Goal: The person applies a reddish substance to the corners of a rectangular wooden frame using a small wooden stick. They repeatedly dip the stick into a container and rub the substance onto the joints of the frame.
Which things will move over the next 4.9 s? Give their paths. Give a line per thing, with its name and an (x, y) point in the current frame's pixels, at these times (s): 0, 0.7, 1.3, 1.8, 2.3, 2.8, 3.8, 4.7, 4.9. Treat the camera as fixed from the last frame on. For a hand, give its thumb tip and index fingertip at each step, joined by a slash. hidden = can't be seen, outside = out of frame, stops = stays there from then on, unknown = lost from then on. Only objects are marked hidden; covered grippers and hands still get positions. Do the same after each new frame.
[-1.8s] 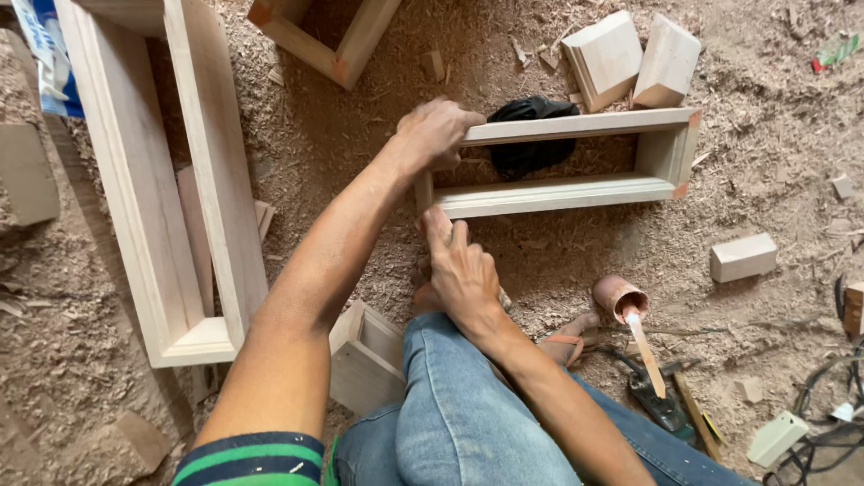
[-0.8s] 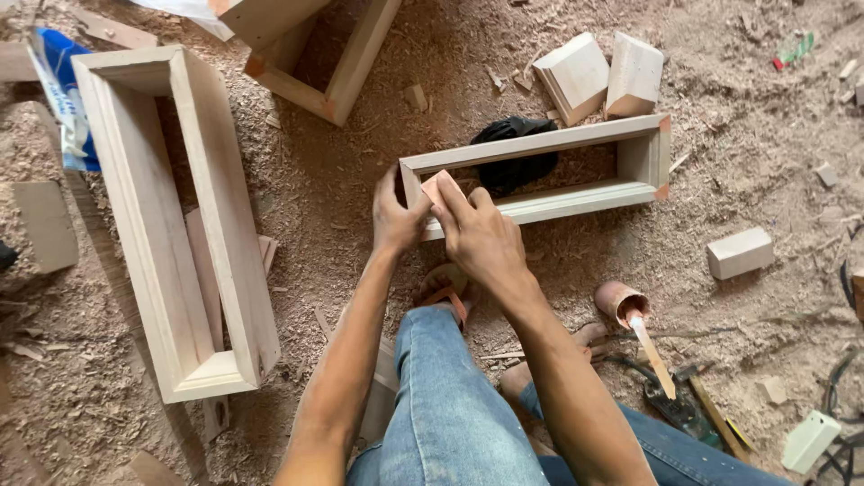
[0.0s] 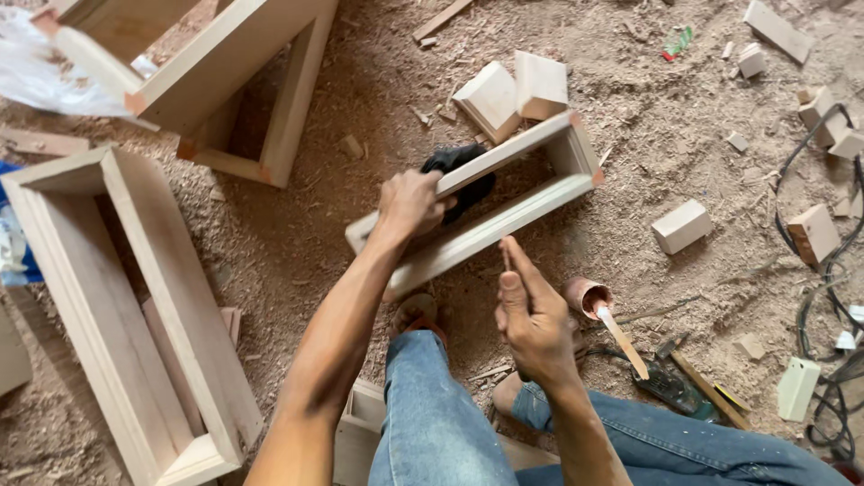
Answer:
rectangular wooden frame: (475, 203) (433, 134) (415, 138) (413, 140) (407, 124) (424, 106) (421, 124) stops
putty knife: (509, 259) (478, 272) (448, 279) (433, 267) (465, 279) (512, 299) (449, 266) (505, 238) (501, 235)
left hand: (452, 198)/(441, 182) (391, 166)/(379, 131) (403, 171)/(382, 149) (402, 172)/(369, 142) (407, 175)/(368, 139) (481, 150)/(450, 124) (408, 160)/(385, 136) (412, 166)/(377, 132) (413, 165)/(377, 132)
right hand: (504, 276)/(503, 237) (476, 292)/(473, 272) (446, 294)/(442, 268) (451, 283)/(433, 256) (468, 287)/(463, 266) (513, 312)/(514, 286) (446, 281)/(445, 255) (498, 251)/(493, 229) (499, 247)/(489, 224)

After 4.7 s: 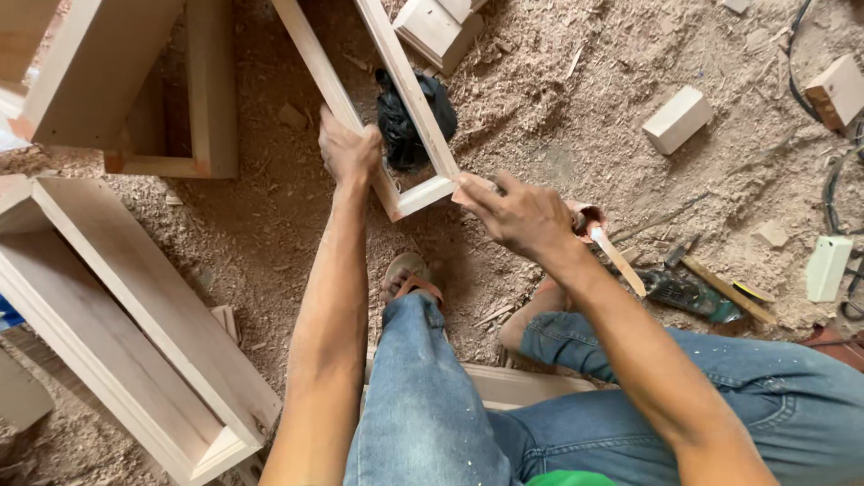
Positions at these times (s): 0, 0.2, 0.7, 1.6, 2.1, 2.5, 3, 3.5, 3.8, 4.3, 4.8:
rectangular wooden frame: (365, 81) (365, 83) (363, 84) (364, 86) (358, 79) (389, 97) (380, 203) (380, 207) (379, 207) (379, 199) (371, 200)
putty knife: (473, 193) (471, 190) (474, 191) (476, 174) (479, 154) (552, 180) (549, 202) (542, 211) (531, 204) (530, 201) (525, 154)
left hand: (367, 134)/(320, 106) (367, 133)/(321, 106) (363, 135)/(317, 108) (367, 133)/(330, 109) (370, 138)/(343, 122) (347, 141)/(338, 101) (357, 201)/(378, 159) (432, 139)/(438, 148) (437, 137)/(442, 145) (429, 139)/(441, 142) (421, 150)/(431, 145)
right hand: (467, 210)/(459, 186) (469, 204)/(456, 181) (468, 194)/(474, 190) (479, 160)/(499, 160) (485, 160)/(484, 149) (544, 195)/(540, 170) (545, 209)/(546, 192) (541, 217)/(544, 197) (523, 222)/(523, 201) (520, 216)/(517, 199) (521, 172)/(516, 156)

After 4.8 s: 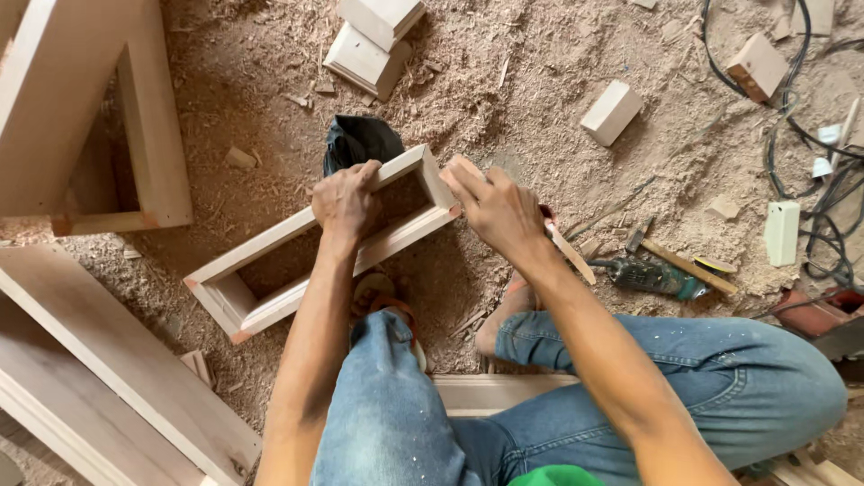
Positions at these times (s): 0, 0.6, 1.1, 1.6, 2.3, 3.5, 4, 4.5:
rectangular wooden frame: (324, 243) (325, 248) (329, 252) (336, 249) (321, 250) outside outside outside
rectangular wooden frame: (108, 378) (108, 378) (108, 378) (108, 378) (108, 378) (108, 378) (108, 378) (135, 476)
putty knife: (460, 174) (437, 154) (435, 159) (460, 172) (512, 289) hidden hidden hidden
left hand: (364, 185)/(373, 178) (364, 177)/(376, 173) (366, 185)/(377, 176) (368, 187)/(379, 177) (365, 199)/(362, 181) outside (126, 392)/(44, 409) (167, 451)/(158, 462)
right hand: (459, 192)/(454, 176) (434, 167)/(434, 161) (449, 164)/(438, 165) (462, 174)/(461, 173) (521, 325)/(513, 285) unknown

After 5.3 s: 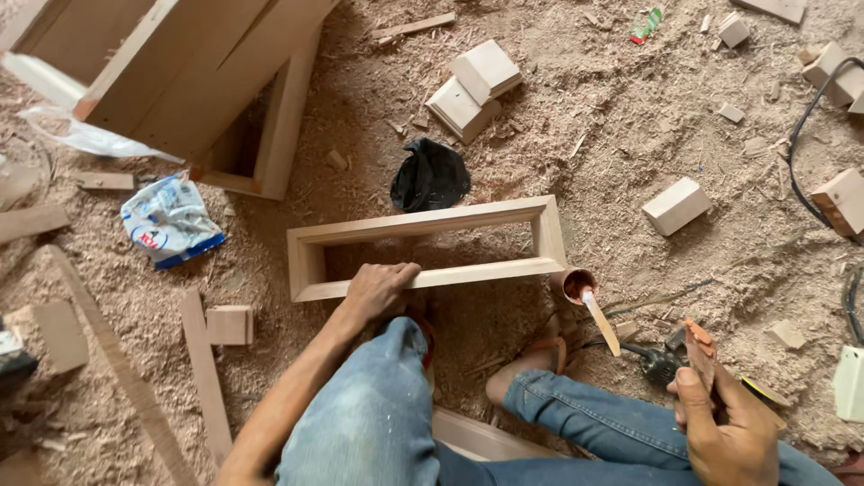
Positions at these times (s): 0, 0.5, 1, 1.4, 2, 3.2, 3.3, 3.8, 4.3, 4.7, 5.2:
rectangular wooden frame: (427, 250) (431, 189) (431, 206) (426, 210) (428, 204) (427, 207) (430, 208) (429, 212) (431, 207) (431, 214) (439, 223)
putty knife: (701, 351) (690, 330) (579, 267) (570, 242) (571, 226) (583, 229) (581, 234) (585, 242) (580, 181) (581, 181) (554, 195)
left hand: (403, 285)/(409, 275) (423, 218)/(422, 217) (427, 248)/(428, 225) (432, 252)/(430, 221) (432, 250)/(432, 223) (432, 250)/(431, 232) (430, 247)/(429, 235) (428, 245)/(429, 238) (429, 244)/(433, 233) (432, 252)/(430, 243) (446, 260)/(437, 248)
right hand: (683, 373)/(678, 360) (670, 350)/(664, 355) (576, 280)/(559, 288) (577, 245)/(567, 249) (575, 228)/(572, 229) (589, 249)/(573, 233) (593, 253)/(577, 235) (585, 252)/(578, 238) (574, 188)/(573, 178) (587, 184)/(580, 186) (554, 197)/(557, 191)

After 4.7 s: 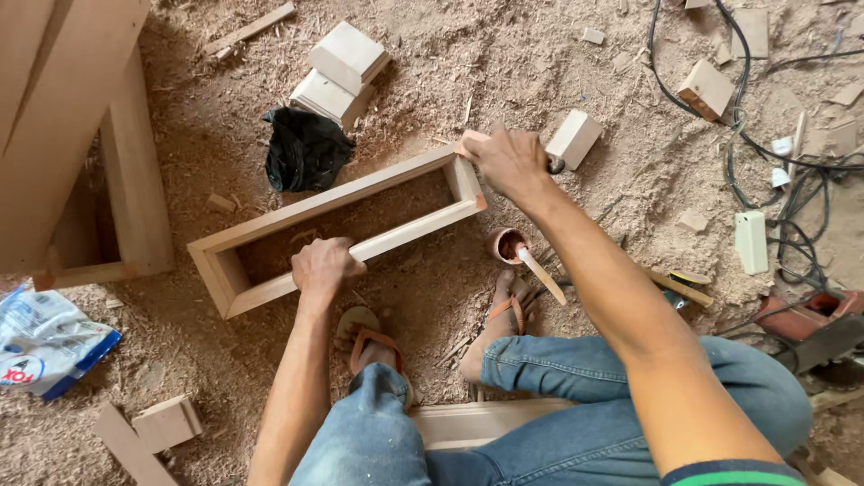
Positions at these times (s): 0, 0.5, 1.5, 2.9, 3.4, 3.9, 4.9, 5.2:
rectangular wooden frame: (337, 229) (349, 236) (320, 203) (340, 205) (375, 201) (452, 170) (465, 162) (482, 143)
putty knife: (475, 144) (456, 172) (321, 322) (291, 315) (329, 281) (407, 285) (386, 272) (420, 321)
left hand: (354, 267)/(348, 258) (372, 269)/(358, 260) (230, 234)/(227, 223) (229, 251)/(232, 239) (295, 280)/(274, 267) (379, 222)/(376, 216) (408, 215)/(391, 210) (412, 209)/(394, 200)
right hand: (482, 147)/(475, 150) (458, 175)/(458, 166) (325, 337)/(323, 315) (299, 325)/(291, 305) (333, 299)/(329, 270) (400, 303)/(402, 270) (385, 292)/(385, 269) (400, 302)/(396, 288)

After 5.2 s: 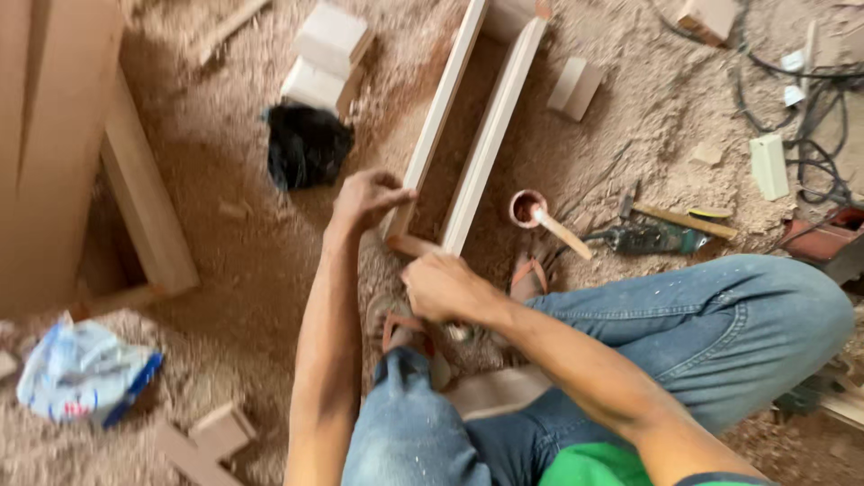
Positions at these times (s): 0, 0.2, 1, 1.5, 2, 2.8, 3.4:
rectangular wooden frame: (470, 121) (470, 126) (429, 117) (416, 145) (413, 156) (430, 155) (431, 150)
putty knife: (439, 304) (463, 286) (534, 257) (460, 274) (458, 261) (478, 275) (473, 162)
left hand: (413, 199)/(395, 194) (419, 193)/(401, 173) (403, 166)/(382, 153) (379, 197)/(367, 158) (403, 217)/(388, 179) (430, 281)/(400, 232) (344, 409)/(280, 387)
right hand: (415, 288)/(410, 276) (464, 300)/(453, 275) (537, 277)/(526, 248) (468, 289)/(460, 266) (457, 275)/(454, 250) (479, 284)/(478, 259) (493, 186)/(493, 190)

